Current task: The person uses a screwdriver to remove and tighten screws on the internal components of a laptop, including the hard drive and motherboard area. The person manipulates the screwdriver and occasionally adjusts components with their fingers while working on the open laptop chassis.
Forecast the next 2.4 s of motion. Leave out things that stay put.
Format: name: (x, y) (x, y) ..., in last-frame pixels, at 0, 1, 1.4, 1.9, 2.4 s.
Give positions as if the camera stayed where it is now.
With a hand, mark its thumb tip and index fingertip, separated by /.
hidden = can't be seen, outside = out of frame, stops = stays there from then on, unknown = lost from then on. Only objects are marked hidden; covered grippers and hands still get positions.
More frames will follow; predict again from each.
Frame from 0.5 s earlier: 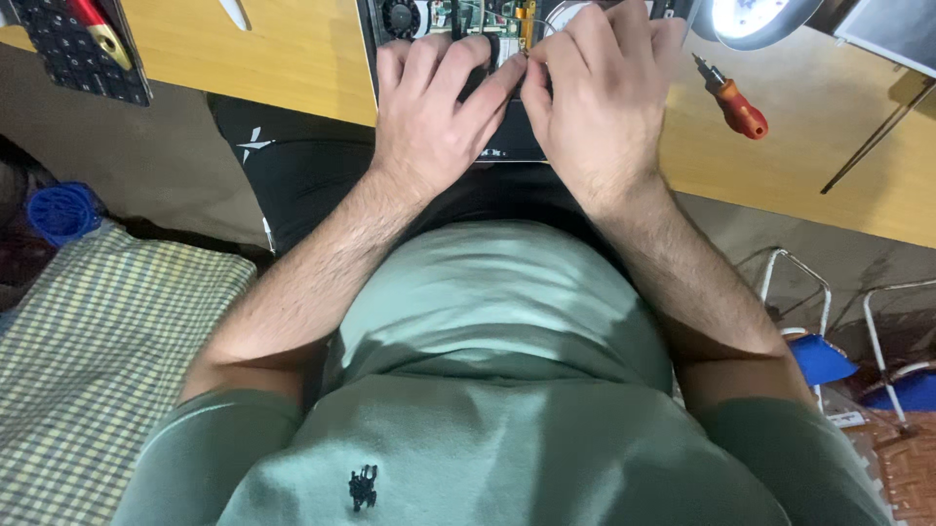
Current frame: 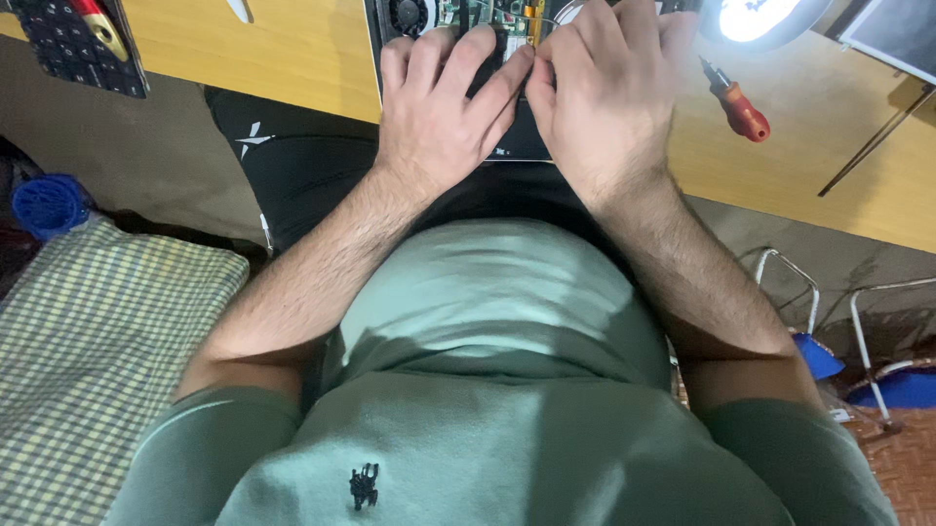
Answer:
left hand: (520, 83)/(526, 49) (506, 72)/(526, 46) (518, 82)/(527, 42) (514, 80)/(529, 47) (455, 139)/(446, 121)
right hand: (546, 48)/(570, 71) (542, 41)/(555, 51) (543, 41)/(550, 53) (549, 46)/(558, 53) (577, 64)/(581, 72)

